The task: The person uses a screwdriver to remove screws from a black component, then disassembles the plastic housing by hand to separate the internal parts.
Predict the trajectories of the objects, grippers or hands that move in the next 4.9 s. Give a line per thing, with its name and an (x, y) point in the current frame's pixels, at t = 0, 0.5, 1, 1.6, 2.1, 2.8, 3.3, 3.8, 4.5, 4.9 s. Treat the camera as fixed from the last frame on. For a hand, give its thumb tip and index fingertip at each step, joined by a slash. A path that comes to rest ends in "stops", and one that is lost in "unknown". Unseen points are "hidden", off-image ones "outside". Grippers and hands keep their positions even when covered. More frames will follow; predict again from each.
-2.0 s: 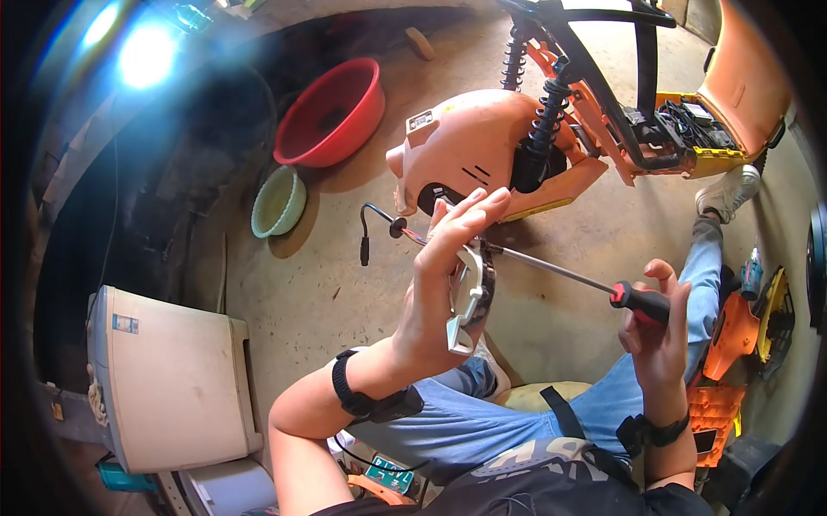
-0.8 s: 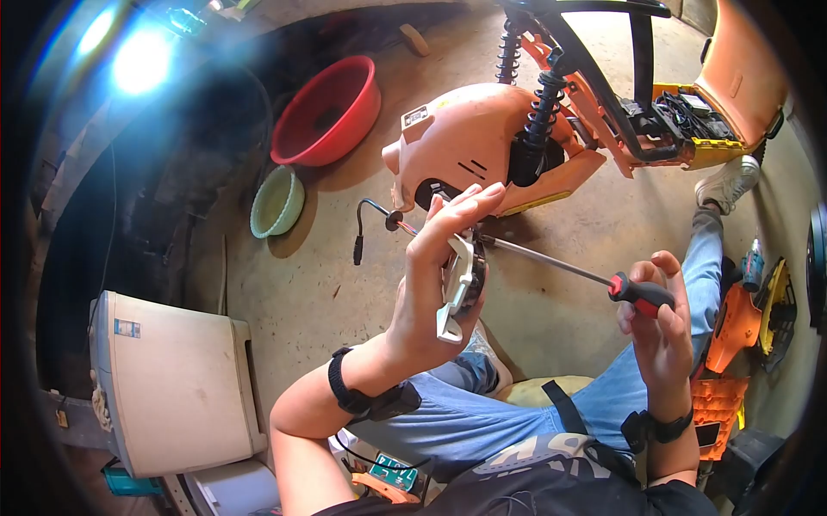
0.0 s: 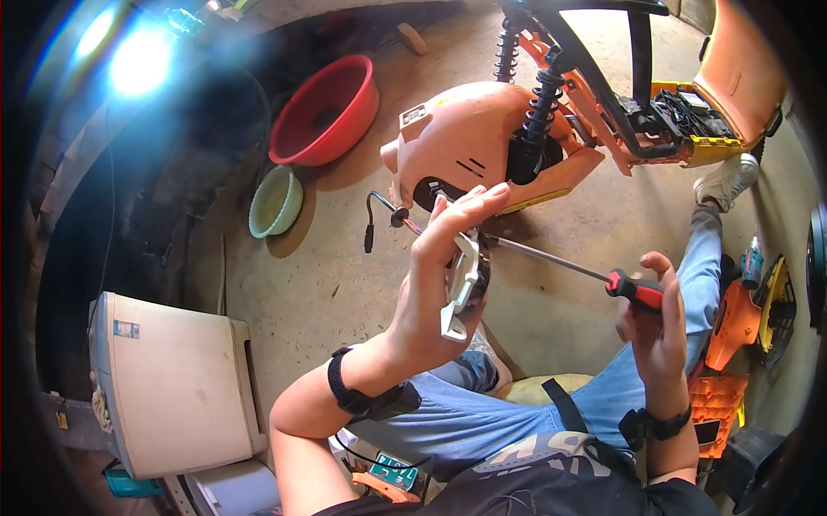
red and black screwdriver: (614, 281) (612, 286) (613, 285) (609, 283) (609, 287) (606, 298) (601, 311) (596, 316) (591, 318) (589, 320)
black oval component with metal bracket: (470, 280) (471, 281) (472, 281) (465, 275) (466, 272) (464, 275) (463, 279) (461, 272) (458, 264) (460, 264)
right hand: (684, 289)/(641, 261) (681, 296)/(642, 263) (682, 290)/(642, 262) (674, 296)/(642, 261) (675, 292)/(649, 266) (672, 300)/(631, 287) (661, 304)/(616, 307) (651, 314)/(606, 314) (633, 328)/(604, 311) (632, 334)/(600, 318)

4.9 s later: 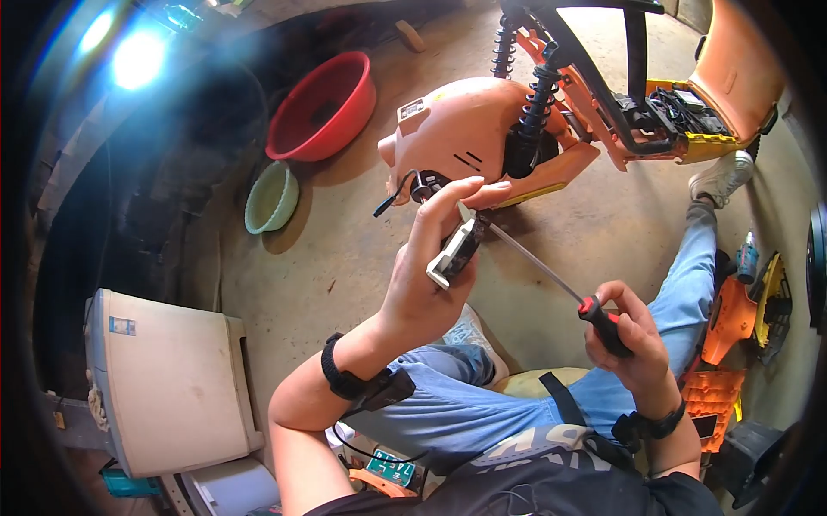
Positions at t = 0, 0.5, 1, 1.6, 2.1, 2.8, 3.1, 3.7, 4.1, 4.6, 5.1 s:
red and black screwdriver: (587, 306) (608, 317) (484, 513) outside outside (664, 275) (585, 253) (562, 275) stops
black oval component with metal bracket: (460, 248) (398, 209) (415, 216) (418, 221) (431, 221) (401, 184) (408, 199) hidden hidden hidden hidden
left hand: (480, 250)/(479, 178) (435, 224)/(399, 147) (443, 236)/(421, 153) (440, 235)/(425, 156) (456, 238)/(441, 160) (424, 206)/(407, 145) (424, 197)/(414, 157) (433, 189)/(423, 143) (435, 192)/(427, 144) (441, 196)/(438, 159) (440, 196)/(442, 177)
right hand: (630, 319)/(598, 304) (649, 357)/(643, 291) (576, 499)/(585, 505) outside outside/(578, 502) (677, 291)/(691, 262) (595, 259)/(596, 244) (569, 278)/(570, 269) stops

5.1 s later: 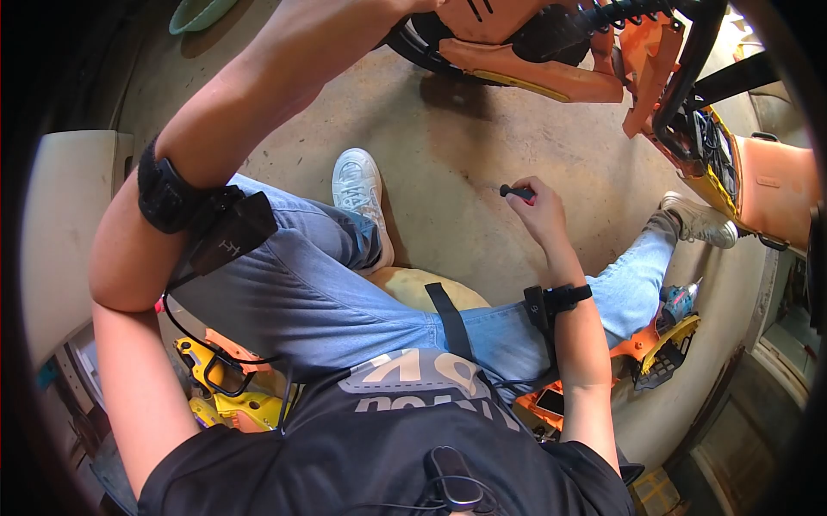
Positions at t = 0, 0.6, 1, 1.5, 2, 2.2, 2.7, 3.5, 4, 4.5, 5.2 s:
red and black screwdriver: (505, 191) (505, 192) (505, 193) (569, 183) (623, 246) (626, 251) (622, 256) (619, 263) (613, 258) (587, 248) (592, 245)
black oval component with metal bracket: hidden hidden hidden outside (441, 35) (443, 39) (438, 37) (427, 40) (422, 32) outside outside
left hand: outside outside outside (453, 3)/outside (503, 87)/(509, 26) (509, 101)/(514, 34) (514, 82)/(517, 36) (503, 63)/(515, 22) (508, 58)/(515, 15) outside outside
right hand: (510, 197)/(516, 189) (509, 199)/(516, 190) (510, 198)/(517, 189) (590, 205)/(589, 191) (648, 300)/(650, 259) (648, 307)/(651, 265) (647, 310)/(648, 269) (642, 319)/(647, 277) (634, 317)/(637, 279) (609, 330)/(609, 265) (640, 324)/(610, 256)

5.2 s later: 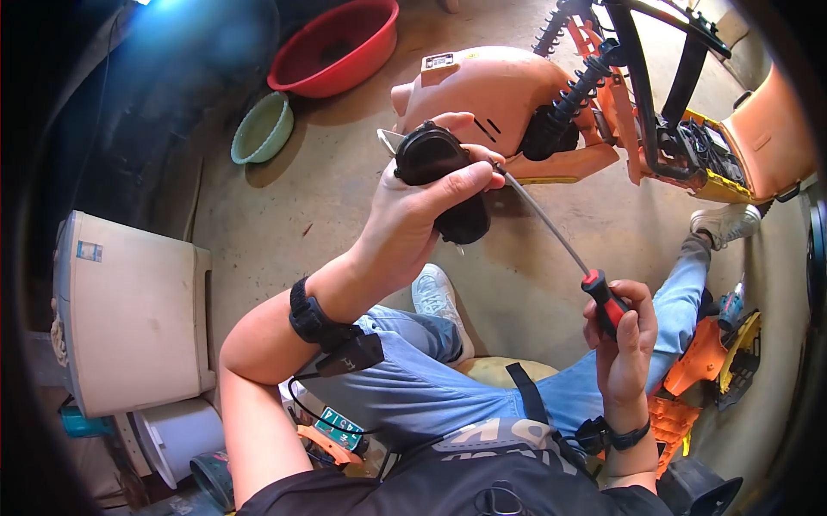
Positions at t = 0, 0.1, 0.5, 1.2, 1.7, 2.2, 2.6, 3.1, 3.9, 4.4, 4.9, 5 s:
red and black screwdriver: (592, 280) (603, 276) (630, 281) (629, 286) (642, 285) (650, 287) (644, 294) (618, 305) (611, 299) (608, 303) (617, 294) (623, 292)
black oval component with metal bracket: (439, 170) (445, 172) (457, 180) (459, 166) (463, 166) (476, 168) (467, 179) (451, 161) (469, 166) (483, 178) stops
left hand: (480, 166)/(470, 121) (475, 153)/(475, 122) (432, 127)/(482, 117) (450, 132)/(469, 105) (465, 163)/(473, 114) (423, 112)/(503, 121) (408, 118)/(513, 148) (394, 114)/(498, 137) (401, 122)/(509, 148) (421, 143)/(507, 148) (420, 153)/(511, 157) (418, 165)/(516, 158)
right hand: (637, 316)/(612, 284) (649, 312)/(622, 280) (667, 324)/(648, 282) (662, 332)/(652, 292) (673, 333)/(661, 292) (681, 335)/(667, 293) (678, 339)/(663, 299) (656, 345)/(649, 308) (648, 338)/(644, 303) (617, 351)/(650, 315) (646, 342)/(671, 289) (674, 340)/(677, 284)

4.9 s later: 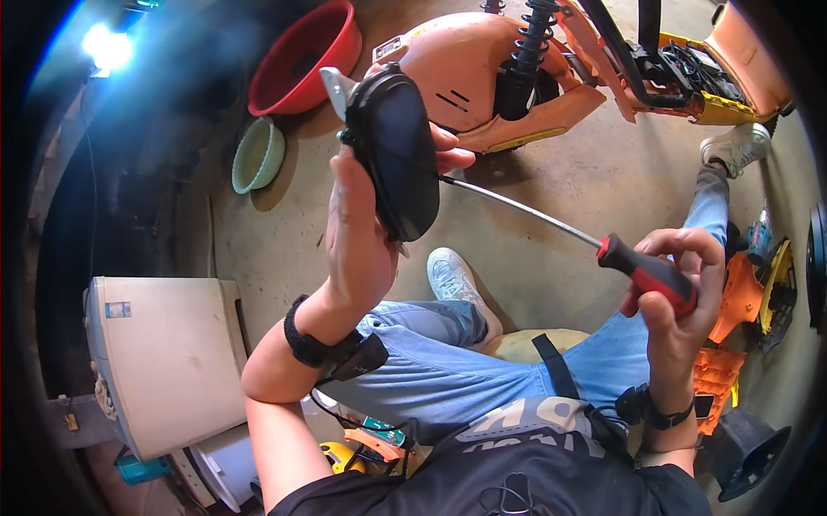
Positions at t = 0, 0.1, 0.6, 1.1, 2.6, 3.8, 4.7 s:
red and black screwdriver: (607, 249) (617, 245) (613, 250) (610, 243) (584, 233) (592, 244) (589, 254)
black oval component with metal bracket: (394, 155) (391, 157) (375, 169) (415, 192) (403, 200) (417, 200) (403, 205)
left hand: (316, 157)/(439, 125) (306, 171)/(442, 124) (293, 213)/(336, 100) (312, 173)/(425, 122) (341, 143)/(408, 146) (348, 152)/(450, 168) (331, 159)/(433, 157)
right hand: (649, 304)/(676, 232) (684, 297)/(684, 223) (672, 308)/(686, 227) (665, 287)/(664, 221) (655, 303)/(682, 158) (651, 294)/(700, 174) (644, 296)/(656, 223)

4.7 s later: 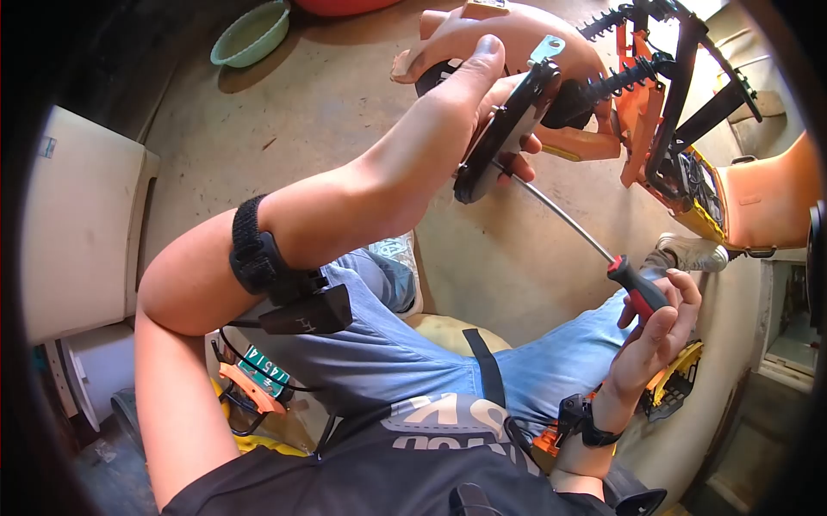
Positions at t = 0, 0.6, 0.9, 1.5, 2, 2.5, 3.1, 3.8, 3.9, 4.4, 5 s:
red and black screwdriver: (618, 267) (606, 262) (604, 263) (586, 250) (576, 253) (569, 259) (559, 269) (561, 276) stops
black oval component with metal bracket: (507, 132) (499, 133) (478, 180) (468, 175) (478, 170) (476, 173) (528, 117) (533, 120) (535, 118) (538, 114) (539, 122)
left hand: (495, 39)/(549, 111) (488, 60)/(521, 114) (559, 110)/(549, 141) (544, 127)/(533, 141) (544, 121)/(532, 136) (550, 116)/(545, 122) (551, 136)/(561, 125) (569, 162)/(576, 142) (576, 136)/(580, 109) (563, 138)/(581, 119) (568, 156)/(572, 144)
right hand: (667, 314)/(671, 268) (654, 308)/(663, 258) (659, 306)/(649, 267) (639, 284)/(622, 254) (618, 279)/(590, 263) (611, 281)/(590, 261) (582, 292)/(576, 262) (585, 295)/(576, 264) (589, 298)/(578, 265) (584, 301)/(572, 267) (566, 303)/(581, 267)

